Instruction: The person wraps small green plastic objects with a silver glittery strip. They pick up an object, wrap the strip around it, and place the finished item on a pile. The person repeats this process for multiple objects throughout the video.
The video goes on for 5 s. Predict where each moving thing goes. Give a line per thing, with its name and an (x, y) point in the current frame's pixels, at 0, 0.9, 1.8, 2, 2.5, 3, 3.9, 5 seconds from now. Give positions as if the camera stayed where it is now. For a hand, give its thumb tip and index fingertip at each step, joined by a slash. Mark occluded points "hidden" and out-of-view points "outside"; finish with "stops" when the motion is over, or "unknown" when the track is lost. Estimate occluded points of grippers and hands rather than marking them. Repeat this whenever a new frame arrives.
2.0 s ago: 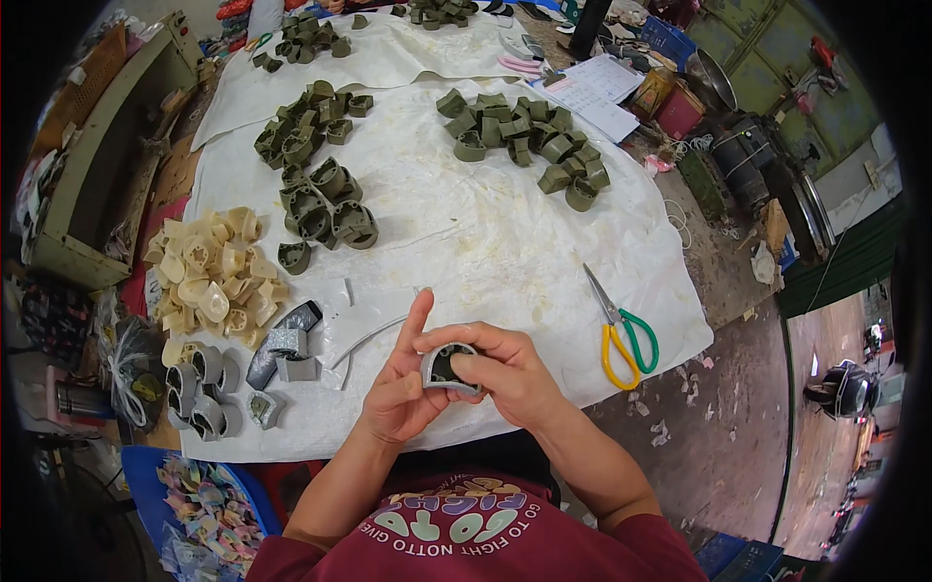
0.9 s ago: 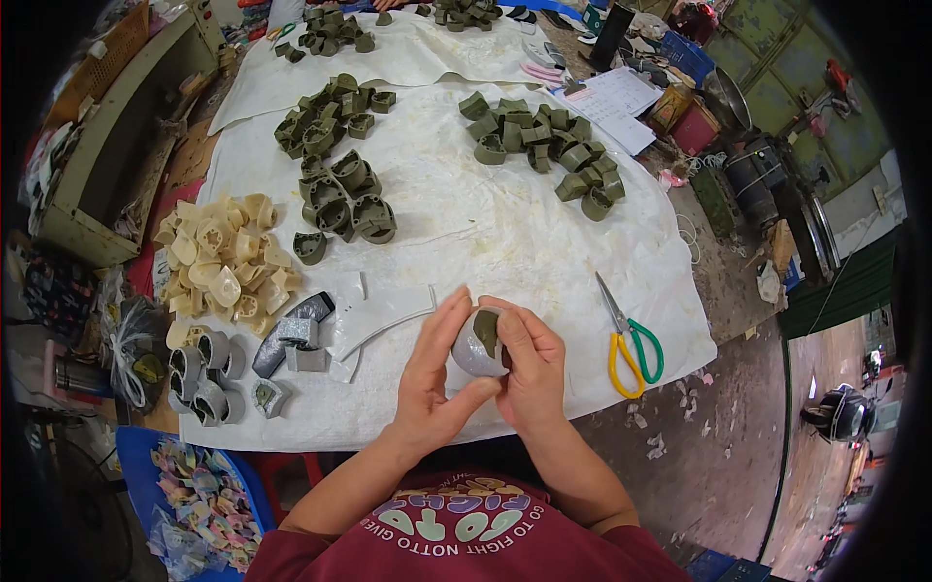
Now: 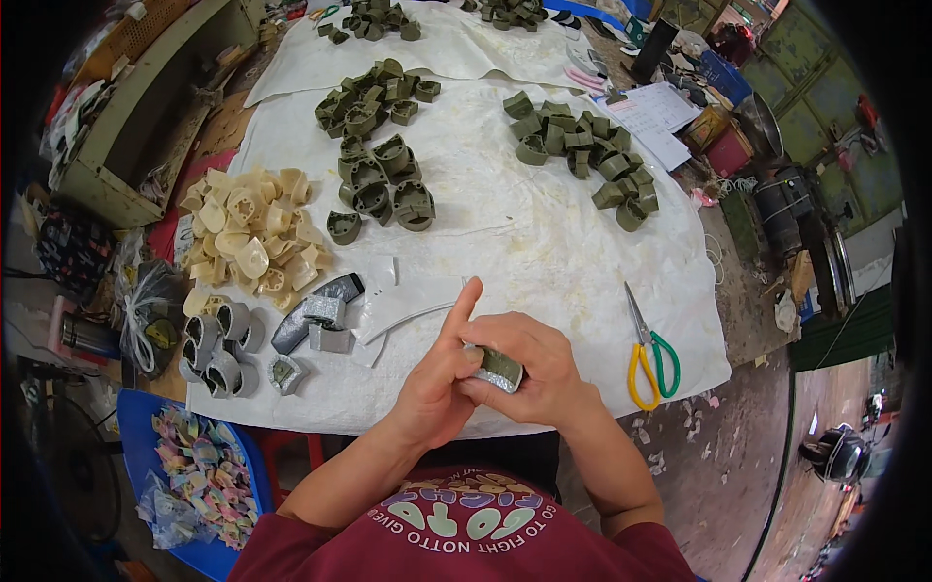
green plastic piece wrapped in silver glitter: (497, 370) (472, 327) (235, 318) (234, 311) stops
silver glitter strip: hidden hidden (471, 371) (464, 366) (471, 364) (538, 331) (530, 315) (594, 319)
left hand: (473, 359)/(475, 292) (467, 310)/(485, 288) (278, 341)/(253, 310) (271, 337)/(250, 311) (427, 374)/(428, 358) (526, 343)/(524, 340) (517, 329)/(516, 327) (563, 330)/(572, 332)
right hand: (464, 384)/(467, 329) (499, 320)/(482, 302) (494, 357)/(497, 341) (489, 380)/(493, 374) (497, 362)/(499, 363) (549, 339)/(542, 337) (546, 336)/(541, 332) (601, 330)/(600, 305)

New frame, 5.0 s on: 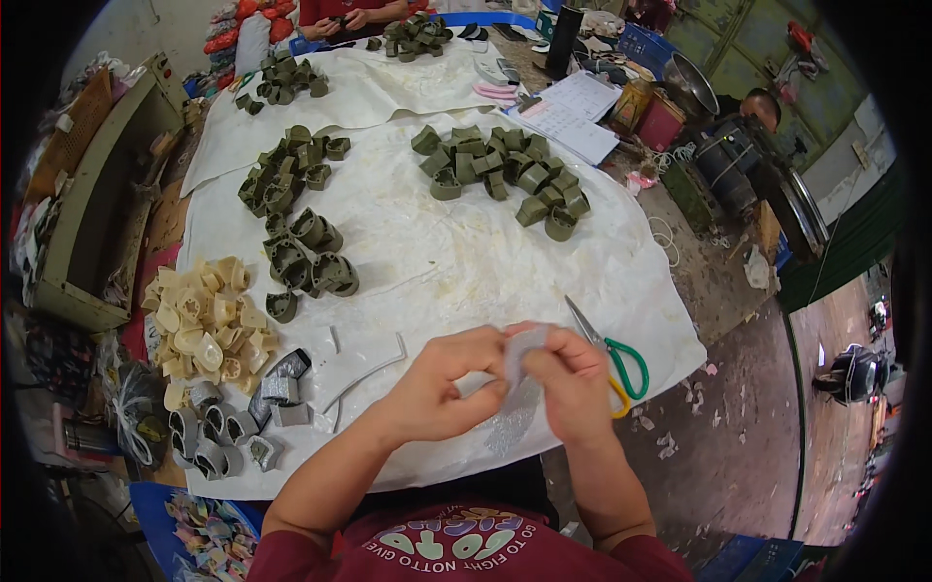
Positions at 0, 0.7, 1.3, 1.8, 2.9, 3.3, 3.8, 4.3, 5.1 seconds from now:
green plastic heel piece: (446, 186) (423, 168) (399, 327) (418, 390) (414, 391) (437, 391) (459, 404) (470, 383) (450, 399)
silver glitter strip: (521, 354) (652, 329) (572, 380) (440, 409) (455, 403) (510, 381) (504, 370) (512, 369) (504, 377)
left hand: (489, 372)/(499, 373) (432, 180)/(417, 164) (392, 340)/(412, 309) (399, 388)/(418, 350) (429, 399)/(412, 337) (450, 412)/(402, 339) (465, 431)/(429, 358) (475, 431)/(427, 346) (471, 436)/(445, 384)
right hand: (536, 359)/(530, 334) (654, 334)/(658, 327) (577, 376)/(573, 354) (453, 404)/(441, 343) (463, 393)/(460, 336) (487, 416)/(467, 387) (499, 384)/(486, 370) (498, 388)/(491, 361) (477, 399)/(482, 367)

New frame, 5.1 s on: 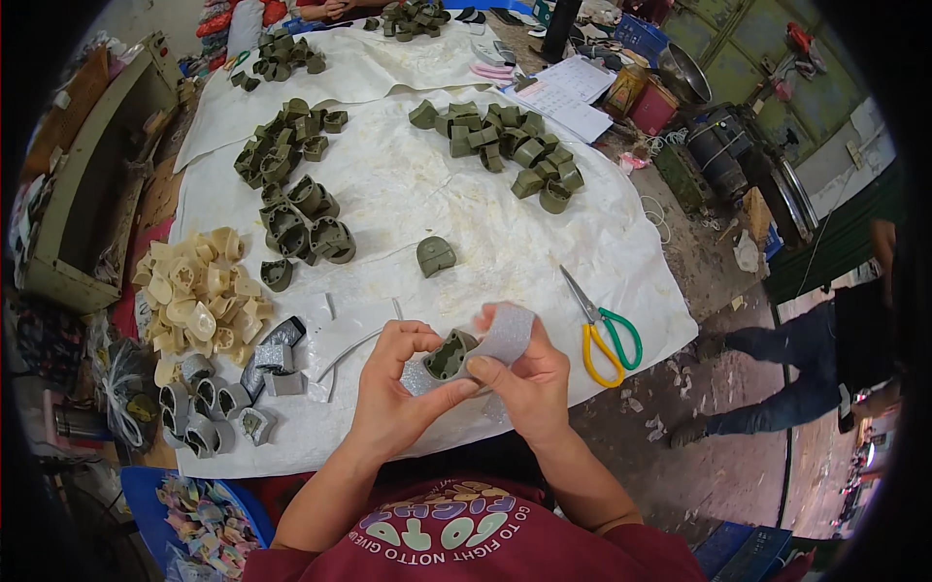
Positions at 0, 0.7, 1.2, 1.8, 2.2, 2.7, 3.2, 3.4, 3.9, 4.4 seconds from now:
green plastic heel piece: (450, 358) (456, 356) (455, 358) (443, 353) (445, 390) (457, 344) (449, 346) (445, 353) (430, 365) (421, 353)
silver glitter strip: (504, 336) (472, 354) (467, 353) (444, 354) (438, 392) (448, 340) (441, 361) (438, 362) (427, 368) (417, 356)
left hand: (471, 397)/(444, 345) (464, 397)/(450, 332) (456, 390)/(462, 331) (433, 390)/(431, 339) (423, 408)/(426, 358) (418, 368)/(441, 320) (453, 380)/(433, 314) (453, 388)/(440, 316) (452, 392)/(408, 305) (456, 398)/(399, 305)
right hand: (477, 358)/(482, 326) (482, 377)/(481, 358) (464, 384)/(475, 370) (458, 386)/(469, 343) (451, 412)/(449, 362) (460, 352)/(465, 324) (476, 333)/(439, 314) (474, 332)/(438, 312) (432, 338)/(414, 319) (432, 338)/(414, 306)

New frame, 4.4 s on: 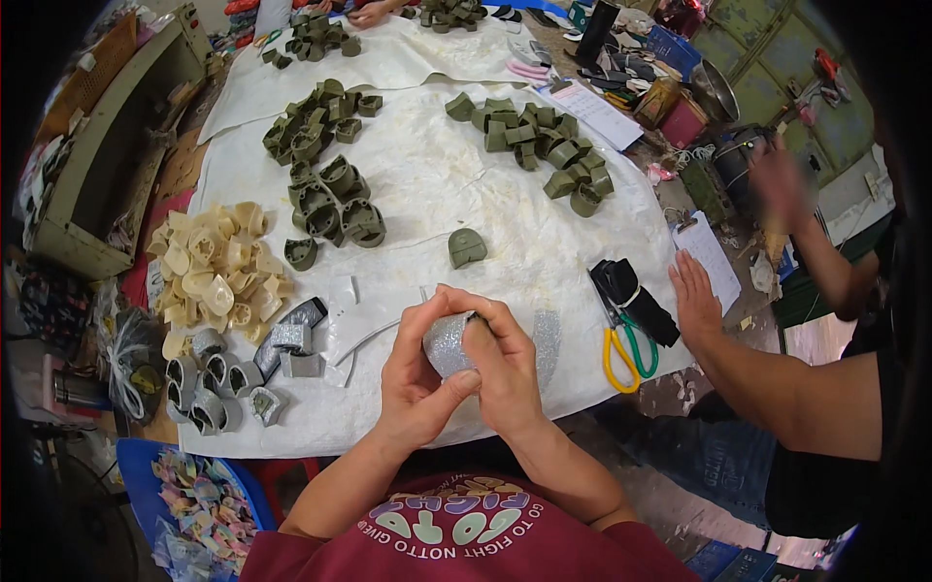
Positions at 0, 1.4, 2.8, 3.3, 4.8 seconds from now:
silver glitter strip: (449, 346) (428, 353) (447, 349) (436, 358) (442, 331)
left hand: (484, 391)/(435, 293) (443, 391)/(404, 283) (470, 382)/(429, 304) (462, 382)/(402, 295) (426, 339)/(424, 282)
right hand: (467, 329)/(449, 296) (473, 360)/(434, 316) (455, 345)/(450, 306) (457, 333)/(450, 308) (469, 331)/(448, 310)

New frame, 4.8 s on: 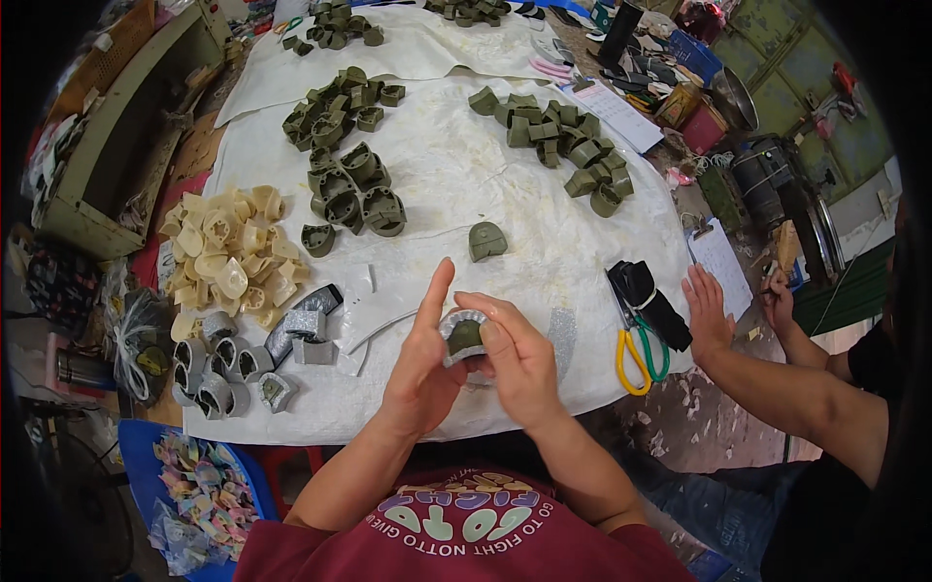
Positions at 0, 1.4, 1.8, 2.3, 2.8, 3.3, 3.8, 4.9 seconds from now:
green plastic heel piece: (465, 336) (216, 345) (220, 348) (227, 353) stops
green plastic heel piece: (486, 240) (486, 240) (486, 240) (486, 240) (486, 240) (486, 242) (458, 261) (484, 314)
silver glitter strip: (462, 323) (216, 345) (221, 348) (229, 353) stops
silver glitter strip: (562, 338) (562, 338) (562, 338) (562, 339) (610, 340) (642, 343) (568, 346) (506, 341)
left hand: (446, 330)/(444, 273) (229, 351)/(219, 328) (309, 337)/(298, 295) (477, 382)/(490, 339) (553, 358)/(557, 341) (483, 257)/(488, 221) (449, 273)/(445, 229) (467, 316)/(475, 283)
right hand: (489, 325)/(468, 303) (542, 359)/(544, 350) (548, 409)/(534, 400) (552, 390)/(544, 373) (626, 336)/(634, 325) (650, 334)/(657, 325) (566, 349)/(565, 333) (524, 339)/(518, 286)

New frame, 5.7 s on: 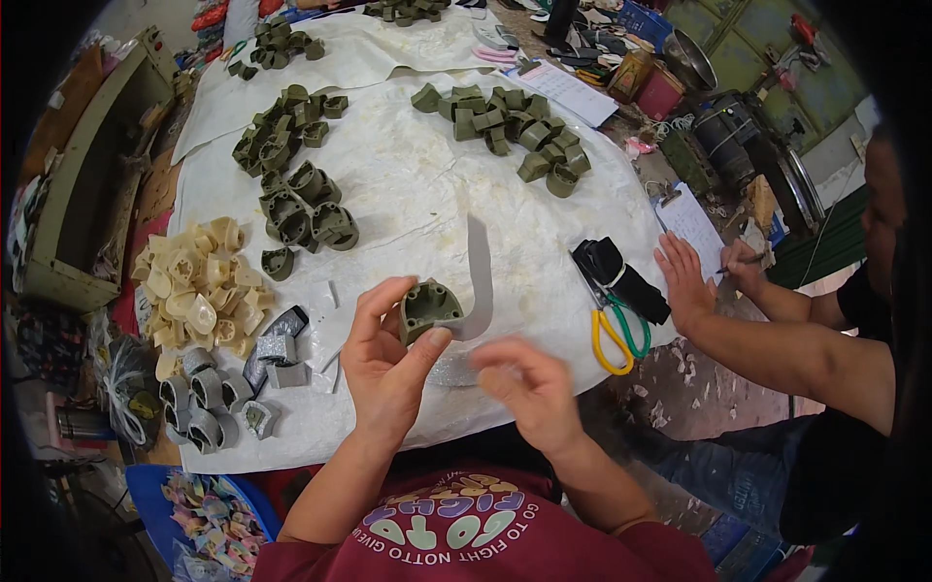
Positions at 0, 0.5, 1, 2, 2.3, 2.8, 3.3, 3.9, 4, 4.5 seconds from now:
green plastic heel piece: (431, 311) (471, 350) (482, 329) (460, 350) (468, 366) (455, 350) (459, 348) (464, 368) (458, 370) (409, 329)
silver glitter strip: (478, 284) (531, 303) (518, 325) (505, 334) (502, 354) (473, 343) (469, 346) (462, 368) (454, 370) (411, 324)
left hand: (447, 335)/(413, 281) (483, 381)/(453, 320) (479, 356)/(456, 282) (483, 387)/(461, 334) (484, 405)/(477, 345) (462, 381)/(461, 319) (461, 382)/(457, 317) (440, 381)/(449, 330) (439, 375)/(447, 324) (402, 360)/(412, 299)
right hand: (489, 373)/(486, 332) (510, 332)/(495, 324) (515, 323)/(506, 308) (494, 335)/(497, 303) (496, 341)/(491, 329) (469, 373)/(473, 357) (467, 372)/(485, 348) (467, 369)/(460, 330) (462, 361)/(455, 328) (439, 333)/(429, 295)

